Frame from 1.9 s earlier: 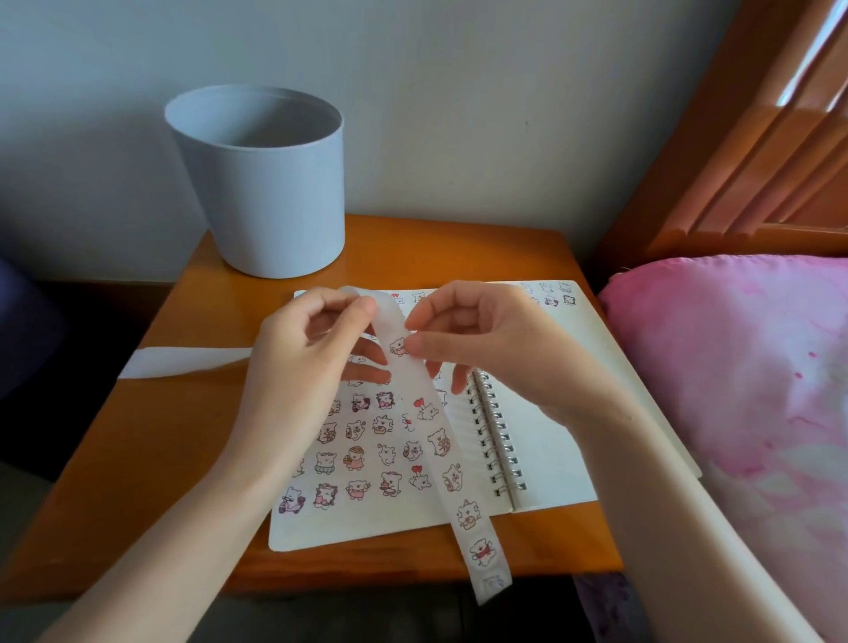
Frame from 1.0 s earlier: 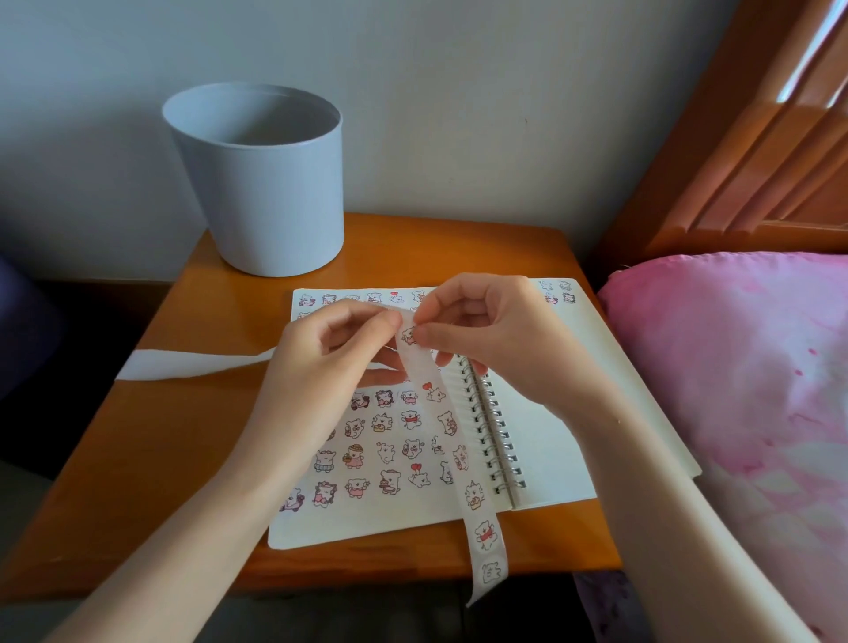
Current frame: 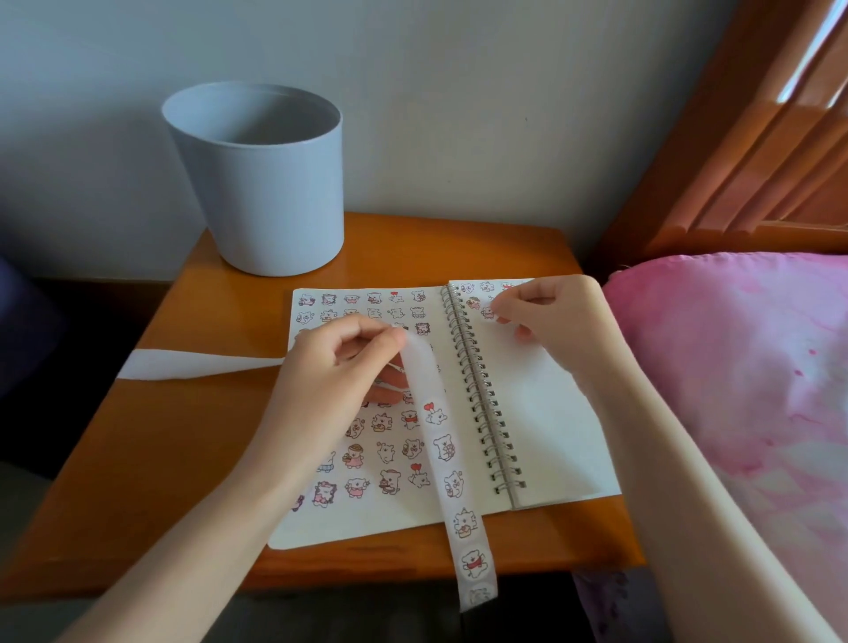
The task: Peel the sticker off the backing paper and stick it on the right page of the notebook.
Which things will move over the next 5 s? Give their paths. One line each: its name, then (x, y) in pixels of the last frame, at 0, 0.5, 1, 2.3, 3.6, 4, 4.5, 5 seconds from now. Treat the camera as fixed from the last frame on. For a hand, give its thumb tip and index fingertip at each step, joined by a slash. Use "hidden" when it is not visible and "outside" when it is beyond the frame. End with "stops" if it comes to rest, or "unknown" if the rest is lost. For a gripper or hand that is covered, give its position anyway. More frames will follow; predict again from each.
long white sticker backing strip: (413, 347) (414, 347) (415, 348) (413, 347) (405, 311) (406, 312) (407, 321) (410, 336)
cartoon sticker with red heart: (435, 414) (435, 413) (434, 414) (434, 414) (423, 334) (422, 335) (421, 344) (434, 320)
white cartoon animal sticker: (444, 447) (444, 448) (444, 448) (443, 447) (429, 366) (428, 367) (434, 372) (424, 381)
cartoon cat sticker with pink details: (453, 484) (454, 485) (454, 484) (452, 483) (438, 397) (438, 397) (451, 398) (433, 413)
round-faced cartoon cat sticker: (464, 522) (464, 523) (463, 524) (463, 523) (450, 429) (450, 429) (471, 426) (442, 445)
cartoon sticker with red bow: (474, 563) (473, 564) (473, 563) (474, 564) (462, 467) (463, 465) (494, 457) (454, 482)
left hand: (402, 330)/(414, 334) (404, 331)/(416, 333) (404, 332)/(416, 334) (401, 332)/(413, 336) (421, 329)/(426, 318) (422, 329)/(428, 316) (413, 317)/(423, 316) (406, 329)/(415, 336)
right hand: (494, 299)/(491, 309) (484, 302)/(483, 310) (480, 305)/(480, 312) (498, 306)/(496, 300) (427, 327)/(426, 318) (425, 333)/(424, 322) (418, 337)/(423, 335) (439, 318)/(439, 314)

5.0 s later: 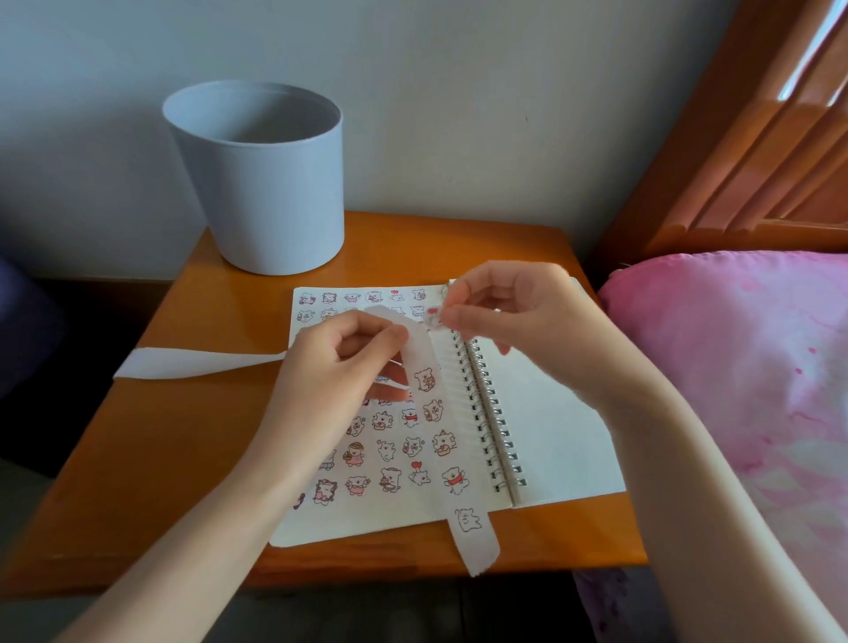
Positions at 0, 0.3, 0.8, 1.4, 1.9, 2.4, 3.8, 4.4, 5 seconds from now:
cartoon sticker with red heart: (435, 318) (503, 300) (502, 312) stops
white cartoon animal sticker: (424, 379) (428, 386) (429, 388) (429, 387) (429, 388) (429, 387) (420, 353) stops
cartoon cat sticker with pink details: (433, 411) (436, 417) (437, 418) (437, 418) (437, 419) (437, 418) (430, 382) stops
round-faced cartoon cat sticker: (443, 443) (445, 450) (446, 451) (447, 451) (447, 451) (447, 451) (444, 413) (449, 404) (438, 407)
cartoon sticker with red bow: (454, 480) (457, 487) (458, 488) (459, 488) (458, 488) (459, 488) (457, 446) (463, 436) (449, 441)
left hand: (406, 328)/(416, 335) (410, 337)/(420, 338) (409, 339)/(421, 344) (409, 339)/(419, 342) (408, 338)/(420, 343) (409, 338)/(419, 343) (392, 296)/(411, 318) (422, 328)/(429, 323) (411, 324)/(422, 327)
right hand: (439, 316)/(440, 312) (505, 294)/(503, 302) (502, 302)/(504, 306) (499, 306)/(505, 308) (503, 303)/(512, 296) (498, 297)/(511, 295) (425, 351)/(423, 337) (430, 345)/(430, 337) (417, 344)/(424, 336)

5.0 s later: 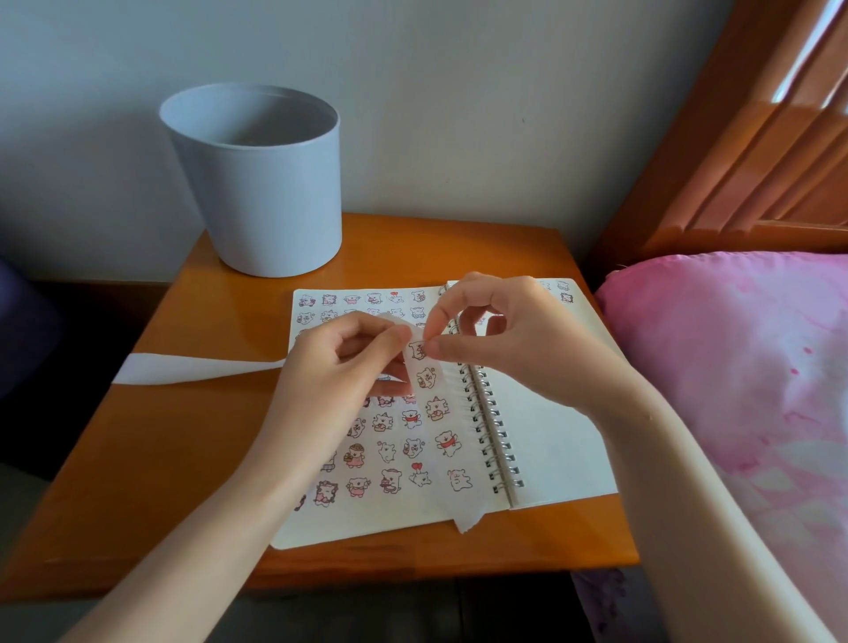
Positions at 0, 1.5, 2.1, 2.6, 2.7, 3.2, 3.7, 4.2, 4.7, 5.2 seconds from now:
long white sticker backing strip: (412, 333) (418, 350) (419, 351) (418, 351) (419, 351) (419, 351) (419, 351) (404, 333) (397, 323) (413, 325)
white cartoon animal sticker: (420, 350) (523, 315) stops
cartoon cat sticker with pink details: (427, 378) (429, 388) (428, 388) (427, 389) (428, 389) (429, 389) (428, 389) (418, 373) (411, 362) (424, 341)
round-faced cartoon cat sticker: (436, 408) (437, 420) (437, 420) (437, 419) (437, 420) (437, 421) (437, 421) (425, 405) (421, 393) (432, 371)
cartoon sticker with red bow: (447, 443) (446, 456) (445, 455) (444, 455) (447, 455) (446, 455) (447, 457) (435, 440) (433, 426) (441, 403)
left hand: (409, 325)/(419, 329) (410, 341)/(420, 342) (411, 339)/(421, 342) (410, 341)/(420, 342) (411, 339)/(421, 340) (413, 337)/(421, 341) (413, 337)/(422, 339) (395, 316)/(405, 315) (387, 305)/(398, 307) (417, 329)/(424, 324)
right hand: (414, 346)/(421, 338) (522, 304)/(523, 306) (518, 306)/(520, 310) (530, 295)/(539, 292) (512, 288)/(536, 293) (519, 296)/(538, 296) (510, 306)/(530, 301) (441, 319)/(444, 323) (414, 357)/(413, 338) (424, 337)/(422, 328)

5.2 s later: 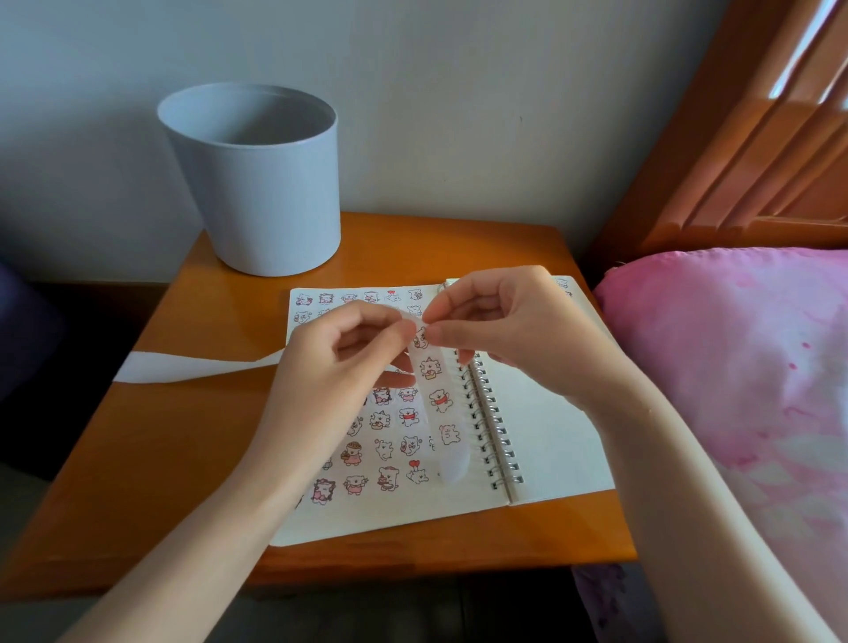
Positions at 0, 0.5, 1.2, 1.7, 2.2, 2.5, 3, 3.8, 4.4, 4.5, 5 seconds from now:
long white sticker backing strip: (412, 322) (410, 329) (419, 347) stops
cartoon cat sticker with pink details: (423, 338) (420, 346) (510, 298) (545, 309) (540, 311) stops
round-faced cartoon cat sticker: (431, 369) (429, 374) (432, 384) stops
cartoon sticker with red bow: (440, 400) (438, 406) (442, 416) stops
left hand: (416, 326)/(422, 321) (412, 325)/(423, 327) (413, 339)/(423, 343) stops
right hand: (423, 335)/(421, 325) (417, 340)/(421, 334) (506, 294)/(509, 295) (547, 297)/(546, 303) (542, 299)/(543, 303) (540, 299)/(541, 303) (535, 304)/(539, 303) (546, 309)/(550, 298) (535, 293)/(548, 293) (543, 296)/(554, 291) (553, 302)/(553, 298)

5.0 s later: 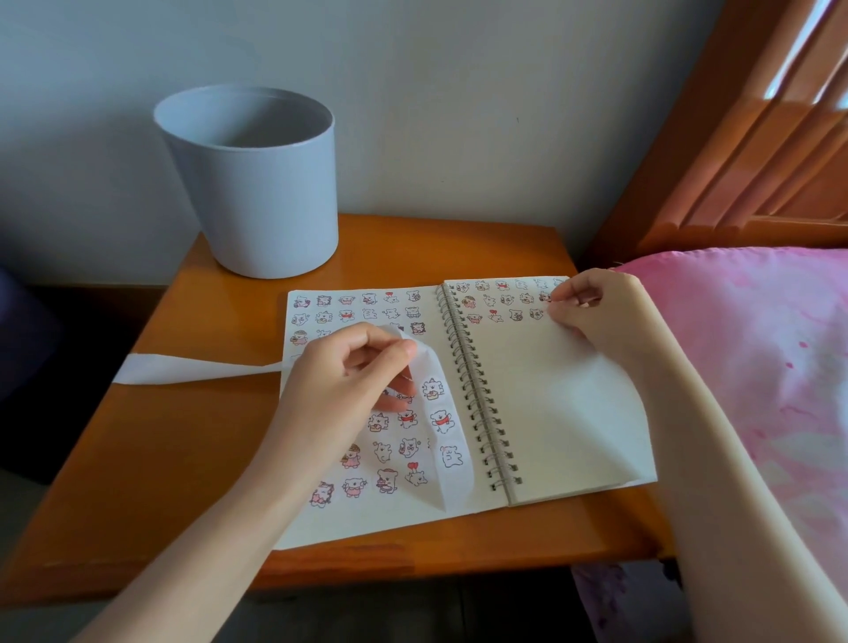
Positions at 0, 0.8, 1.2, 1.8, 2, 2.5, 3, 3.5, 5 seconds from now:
long white sticker backing strip: (423, 353) (403, 322) (411, 320) (413, 324) (413, 330) (419, 342) (424, 347) stops
round-faced cartoon cat sticker: (432, 388) (418, 352) (423, 340) (425, 348) (423, 350) (527, 297) (559, 308) stops
cartoon sticker with red bow: (441, 420) (431, 381) (431, 369) (437, 375) (433, 379) (434, 386) stops
left hand: (413, 344)/(421, 351) (390, 302)/(406, 312) (418, 329)/(430, 327) (417, 328)/(431, 332) (410, 332)/(420, 337) (414, 341)/(426, 343) stops
right hand: (551, 303)/(551, 299) (421, 351)/(422, 337) (427, 340)/(424, 327) (425, 347)/(427, 338) (420, 348)/(425, 339) (524, 292)/(527, 295) (563, 297)/(562, 301) (557, 297)/(557, 300) (557, 308)/(558, 295)

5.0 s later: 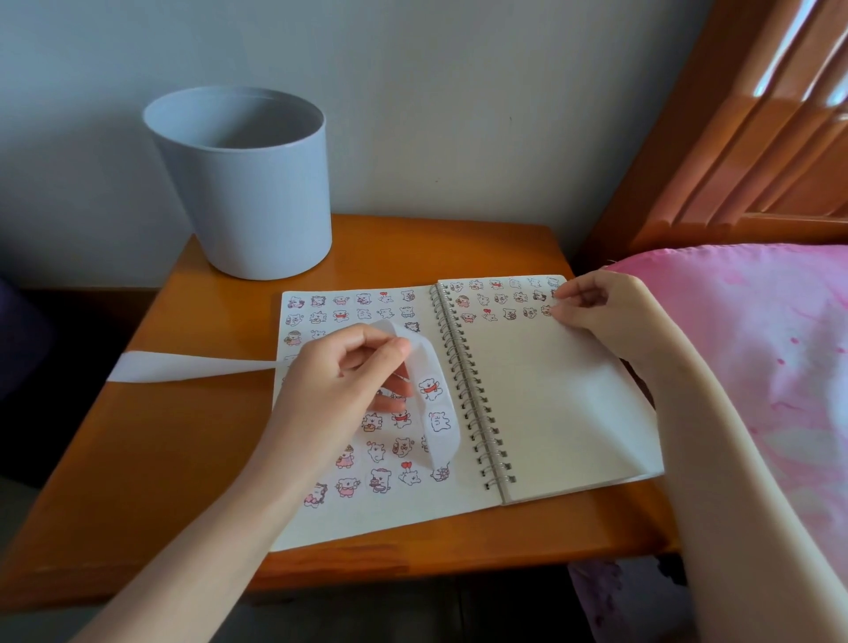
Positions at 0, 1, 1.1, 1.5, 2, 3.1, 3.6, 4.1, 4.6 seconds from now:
long white sticker backing strip: (417, 347) (417, 347) (416, 345) (403, 329) (400, 317) (405, 325) (405, 330) (408, 336) (411, 339)
cartoon sticker with red bow: (429, 388) (430, 389) (428, 386) (422, 373) (419, 344) (416, 345) (416, 348) (478, 314) (573, 300)
left hand: (408, 342)/(420, 348) (406, 341)/(419, 345) (406, 339)/(419, 343) (395, 328)/(408, 334) (388, 312)/(407, 330) (402, 332)/(414, 329) (401, 332)/(411, 335) (401, 335)/(414, 341) (401, 339)/(413, 347)
right hand: (551, 307)/(551, 293) (562, 303)/(561, 290) (563, 290)/(560, 282) (426, 319)/(433, 318) (420, 341)/(418, 325) (412, 339)/(414, 328) (410, 341)/(416, 335) (475, 310)/(480, 309) (579, 291)/(575, 300)

